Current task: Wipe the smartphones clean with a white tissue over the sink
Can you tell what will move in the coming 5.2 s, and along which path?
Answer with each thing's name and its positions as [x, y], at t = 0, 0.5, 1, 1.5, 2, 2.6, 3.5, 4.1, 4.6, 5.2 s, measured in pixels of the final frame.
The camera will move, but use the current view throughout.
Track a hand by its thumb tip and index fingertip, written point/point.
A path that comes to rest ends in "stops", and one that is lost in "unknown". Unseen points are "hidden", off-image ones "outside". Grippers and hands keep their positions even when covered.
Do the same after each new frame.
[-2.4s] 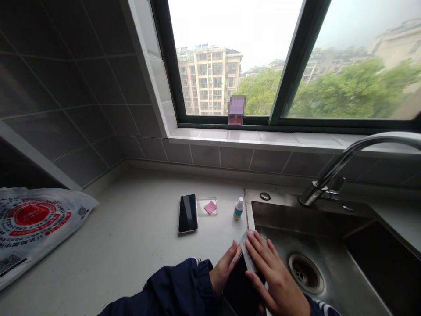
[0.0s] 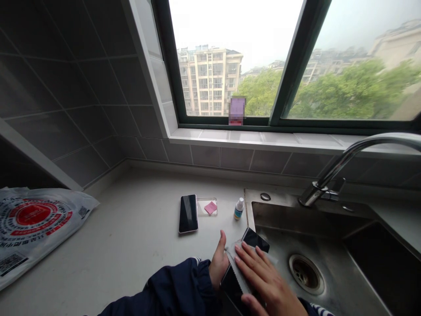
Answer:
white-backed smartphone: [243, 268] [244, 271] [245, 274] [245, 277] [245, 277] [245, 277] [243, 262] [244, 261] [245, 277] [245, 267]
white tissue: [243, 263] [242, 277] [242, 270] [252, 251] [255, 253] [255, 254] [242, 277] [241, 276] [252, 253] [245, 268]
right hand: [244, 294]/[236, 259] [243, 312]/[227, 289] [240, 310]/[230, 270] [252, 269]/[249, 240] [253, 266]/[251, 238] [253, 266]/[250, 238] [241, 310]/[224, 283] [238, 315]/[228, 279] [252, 271]/[250, 241] [241, 301]/[234, 262]

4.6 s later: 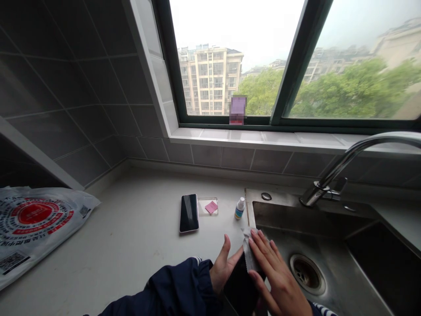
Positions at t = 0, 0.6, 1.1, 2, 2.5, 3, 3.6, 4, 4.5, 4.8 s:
white-backed smartphone: [246, 276] [246, 267] [245, 261] [243, 269] [247, 274] [243, 251] [232, 252] [233, 258] [233, 265] [238, 269]
white tissue: [253, 253] [246, 268] [241, 274] [256, 249] [253, 264] [244, 275] [270, 255] [269, 250] [268, 246] [269, 244]
left hand: [228, 234]/[260, 239] [228, 229]/[256, 238] [222, 228]/[256, 238] [232, 230]/[258, 237] [232, 234]/[258, 243] [231, 232]/[248, 237] [232, 236]/[242, 231] [230, 238]/[246, 237] [227, 232]/[254, 246] [223, 230]/[257, 246]
right hand: [253, 271]/[251, 241] [242, 301]/[235, 262] [244, 312]/[226, 282] [259, 269]/[249, 244] [250, 287]/[240, 258] [248, 301]/[238, 291] [277, 241]/[271, 240] [273, 240]/[266, 235] [273, 242]/[265, 237] [272, 243]/[266, 237]

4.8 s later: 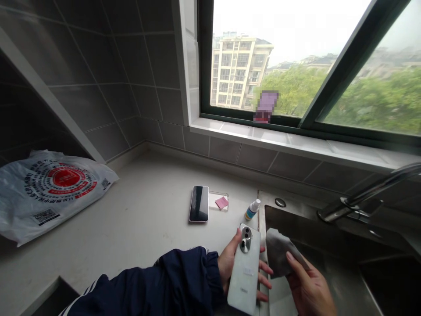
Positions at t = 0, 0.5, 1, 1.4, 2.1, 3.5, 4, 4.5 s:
white tissue: [282, 252] [263, 261] [254, 271] [252, 280] [258, 264] [255, 275] [264, 257] [262, 257]
left hand: [233, 227]/[268, 251] [243, 234]/[273, 254] [241, 230]/[269, 257] [235, 227]/[268, 262] [244, 232]/[272, 255] [235, 227]/[272, 256] [246, 235]/[273, 253] [246, 234]/[272, 251]
right hand: [287, 253]/[279, 244] [266, 282]/[259, 254] [255, 305]/[243, 281] [252, 312]/[239, 298] [246, 307]/[245, 260] [252, 309]/[245, 288] [254, 284]/[257, 250] [254, 283]/[255, 249]

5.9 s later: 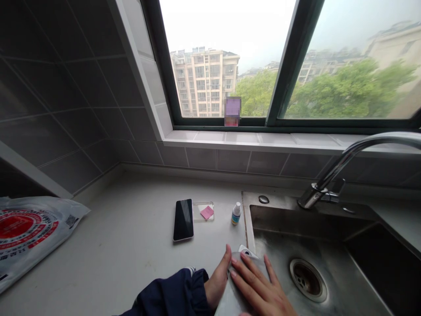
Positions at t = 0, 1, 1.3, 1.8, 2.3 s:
left hand: [232, 243]/[258, 268] [229, 243]/[255, 262] [230, 243]/[259, 259] [231, 245]/[258, 255] [225, 241]/[251, 253]
right hand: outside/[232, 274] [237, 312]/[230, 271] [242, 300]/[234, 265] unknown

